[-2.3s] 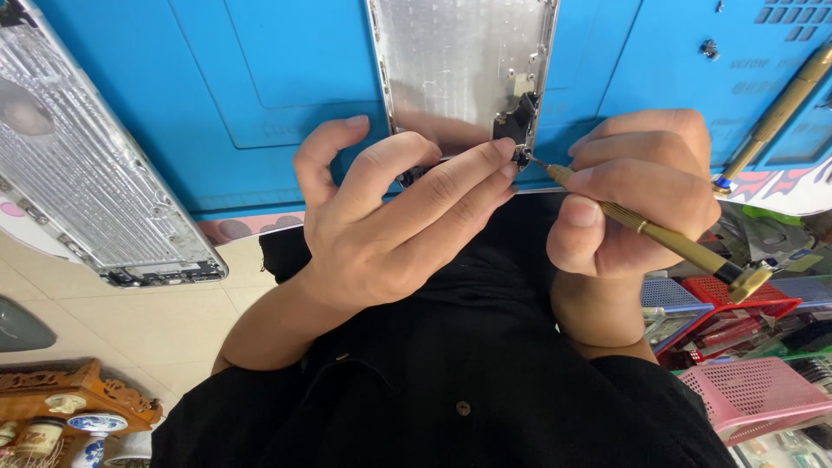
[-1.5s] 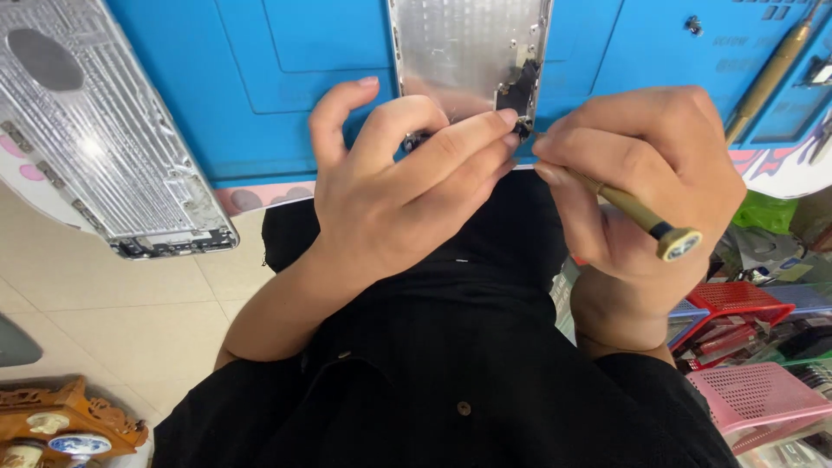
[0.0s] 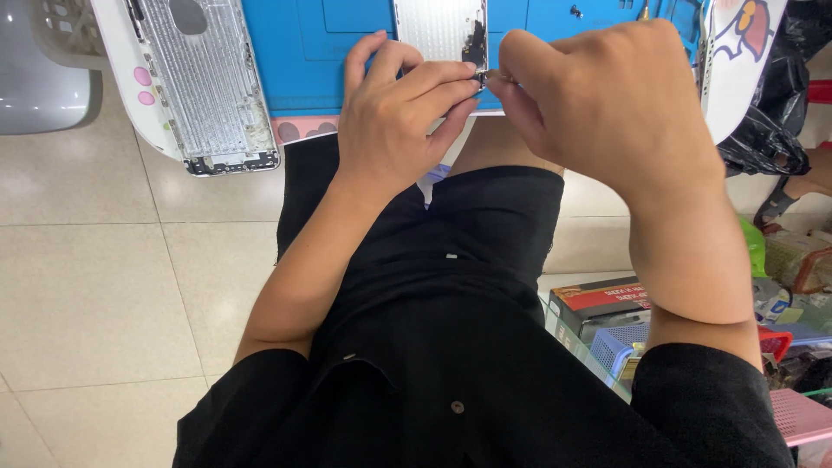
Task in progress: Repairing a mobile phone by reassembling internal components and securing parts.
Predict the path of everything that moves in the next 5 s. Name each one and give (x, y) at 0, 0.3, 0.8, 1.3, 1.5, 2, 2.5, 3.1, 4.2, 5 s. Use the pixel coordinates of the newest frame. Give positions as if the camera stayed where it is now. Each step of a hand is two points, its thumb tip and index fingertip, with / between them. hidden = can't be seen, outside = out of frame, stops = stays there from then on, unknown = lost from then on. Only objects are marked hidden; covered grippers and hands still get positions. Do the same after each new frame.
gold precision screwdriver with black collar and gold cap: (501, 78) (514, 68) (520, 66) (522, 68) (523, 67) (615, 68) (651, 130) (624, 56) (606, 31) (600, 29)
small black phone bracket: (576, 12) (576, 12) (576, 12) (576, 12) (576, 12) (576, 12) (576, 12) (576, 12) (576, 12) outside
left hand: (467, 103)/(471, 88) (463, 102)/(470, 87) (465, 101)/(471, 87) (464, 101)/(469, 83) (464, 98)/(469, 83) (463, 97)/(475, 77) (464, 92)/(484, 41) (470, 82)/(474, 45) (474, 77)/(467, 40) (473, 78)/(468, 39)
right hand: (504, 79)/(544, 77) (486, 70)/(530, 58) (502, 73)/(536, 69) (503, 68)/(531, 72) (506, 65)/(528, 71) (602, 76)/(606, 66) (642, 145)/(673, 139) (596, 18)/(621, 6) (583, 1)/outside (579, 3)/(594, 2)

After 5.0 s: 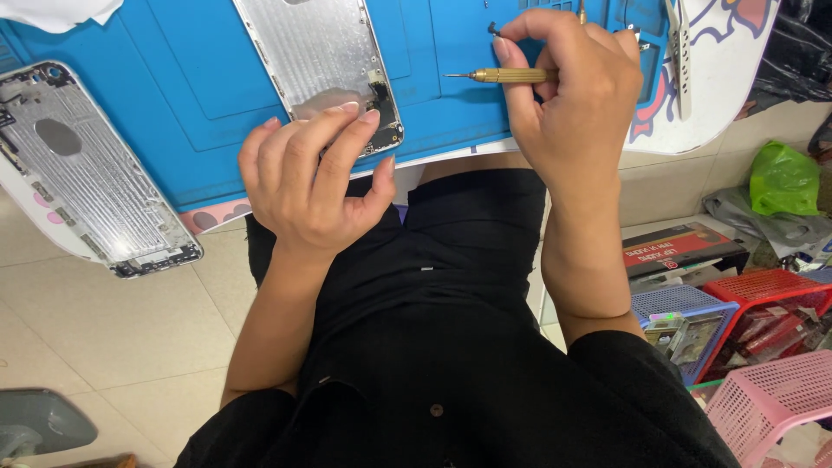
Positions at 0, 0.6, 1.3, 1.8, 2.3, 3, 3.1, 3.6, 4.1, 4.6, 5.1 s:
gold precision screwdriver with black collar and gold cap: (526, 75) (524, 73) (551, 82) (567, 91) (607, 98) (545, 94) (537, 98) (528, 112) (502, 99) (466, 248) (438, 295)
small black phone bracket: (494, 29) (494, 28) (494, 65) (494, 65) (494, 65) (494, 65) (494, 65) (494, 65) (487, 78) (419, 251) (408, 277)
left hand: (387, 148)/(369, 113) (387, 149)/(369, 115) (376, 156)/(365, 121) (382, 173)/(368, 150) (449, 228)/(445, 221) (454, 209)/(457, 188) (450, 205)/(454, 187) (443, 188)/(444, 166) (438, 181)/(438, 159) (372, 276)/(357, 248) (395, 350)/(381, 346)
right hand: (499, 44)/(512, 49) (510, 41)/(516, 48) (527, 37)/(535, 47) (553, 53)/(545, 69) (598, 60)/(566, 74) (509, 94)/(526, 74) (510, 93)/(521, 68) (527, 97)/(527, 78) (491, 79)/(510, 76) (424, 258)/(423, 250) (406, 319)/(397, 313)

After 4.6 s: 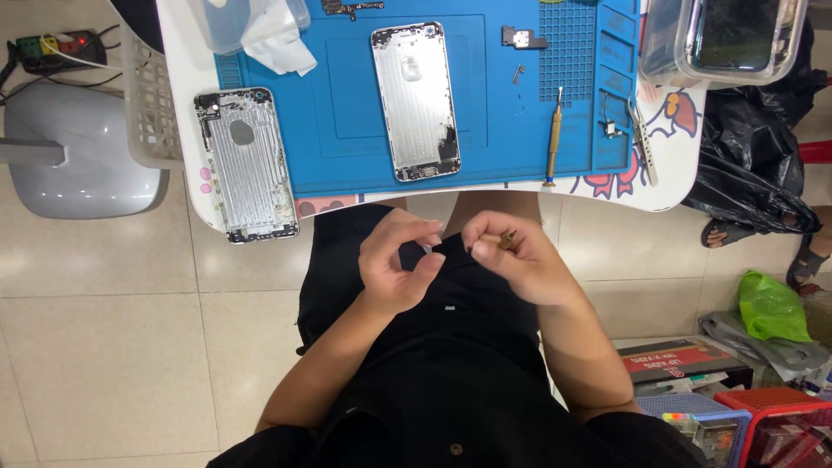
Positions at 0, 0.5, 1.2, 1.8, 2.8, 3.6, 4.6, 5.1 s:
gold precision screwdriver with black collar and gold cap: (507, 242) (486, 273) (506, 279) (487, 261) (445, 193) (440, 194) (493, 185) (486, 178)
small black phone bracket: (468, 248) (461, 264) (449, 289) (444, 247) (425, 179) (420, 172) hidden hidden
left hand: (443, 247)/(435, 223) (457, 304)/(451, 290) (455, 305)/(435, 286) (447, 259)/(428, 236) (414, 201)/(411, 175) (419, 188)/(411, 166) (416, 186)/(415, 168) (423, 190)/(413, 175)
right hand: (476, 246)/(472, 246) (461, 290)/(450, 292) (458, 291)/(455, 284) (452, 249)/(455, 242) (427, 179)/(430, 165) (438, 184)/(426, 166) (462, 172)/(468, 159) (457, 179)/(475, 135)

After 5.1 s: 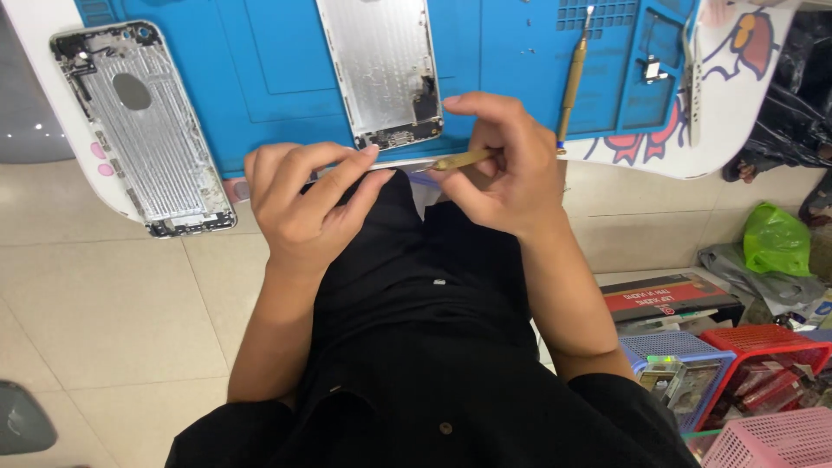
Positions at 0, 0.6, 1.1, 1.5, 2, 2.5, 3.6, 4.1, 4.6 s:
gold precision screwdriver with black collar and gold cap: (471, 159) (582, 140) (593, 94) (631, 161) (561, 316) (544, 345) (562, 314) stops
left hand: (392, 172)/(376, 157) (513, 240)/(511, 230) (506, 212)/(506, 200) (499, 227)/(494, 215) (481, 372)/(475, 325) (466, 395)/(462, 377) (472, 331)/(454, 314) stops
right hand: (435, 157)/(456, 103) (562, 152)/(574, 142) (593, 96)/(586, 81) (676, 170)/(646, 152) (613, 319)/(573, 313) (595, 345)/(555, 345) (614, 330)/(576, 312) (605, 327)/(568, 307) (604, 326)/(567, 307)

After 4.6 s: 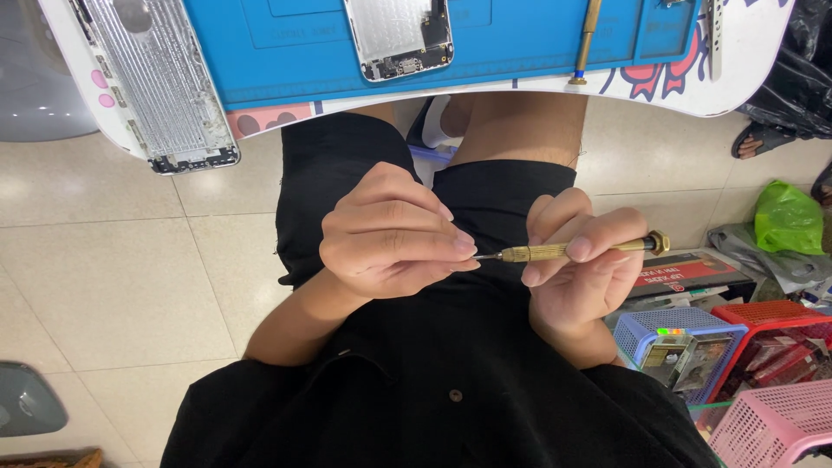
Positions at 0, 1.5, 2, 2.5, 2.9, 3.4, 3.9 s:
gold precision screwdriver with black collar and gold cap: (572, 250) (561, 75) (487, 66) (478, 63) (477, 62) (479, 65) (466, 69)
left hand: (480, 270)/(467, 246) (400, 100)/(391, 72) (397, 67)/(388, 46) (389, 65)/(382, 38) (394, 62)/(381, 38) (392, 63)/(381, 48) (388, 69)/(375, 47)
right hand: (623, 261)/(582, 246) (551, 88)/(548, 69) (442, 89)/(460, 68) (440, 85)/(458, 62) (439, 86)/(456, 66) (439, 88)/(456, 65) (419, 111)/(444, 67)

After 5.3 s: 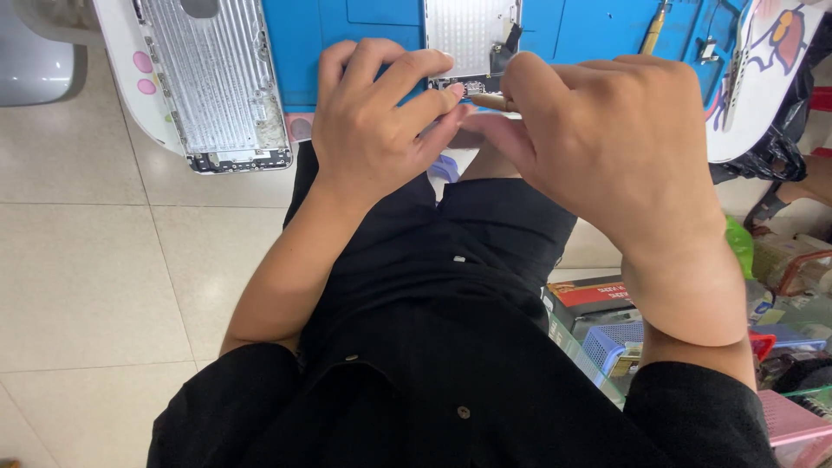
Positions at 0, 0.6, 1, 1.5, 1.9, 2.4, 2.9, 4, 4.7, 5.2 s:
gold precision screwdriver with black collar and gold cap: (494, 101) (480, 104) (512, 106) (615, 126) (677, 103) (652, 6) outside (747, 53) (680, 49) (662, 203)
left hand: (452, 106)/(452, 94) (456, 105)/(452, 95) (465, 103)/(456, 90) (466, 98)/(457, 77) (463, 98)/(453, 75) (465, 96)/(453, 71) (462, 92)/(452, 67) (458, 89)/(451, 68) (458, 93)/(451, 66) (582, 213)/(587, 162)
right hand: (483, 126)/(556, 120) (480, 113)/(517, 108) (506, 108)/(529, 101) (596, 121)/(618, 112) (672, 101)/(686, 98) (627, 50)/(621, 53) (648, 29)/(647, 27) (756, 68)/(722, 44) (678, 53)/(657, 40) (751, 214)/(688, 207)

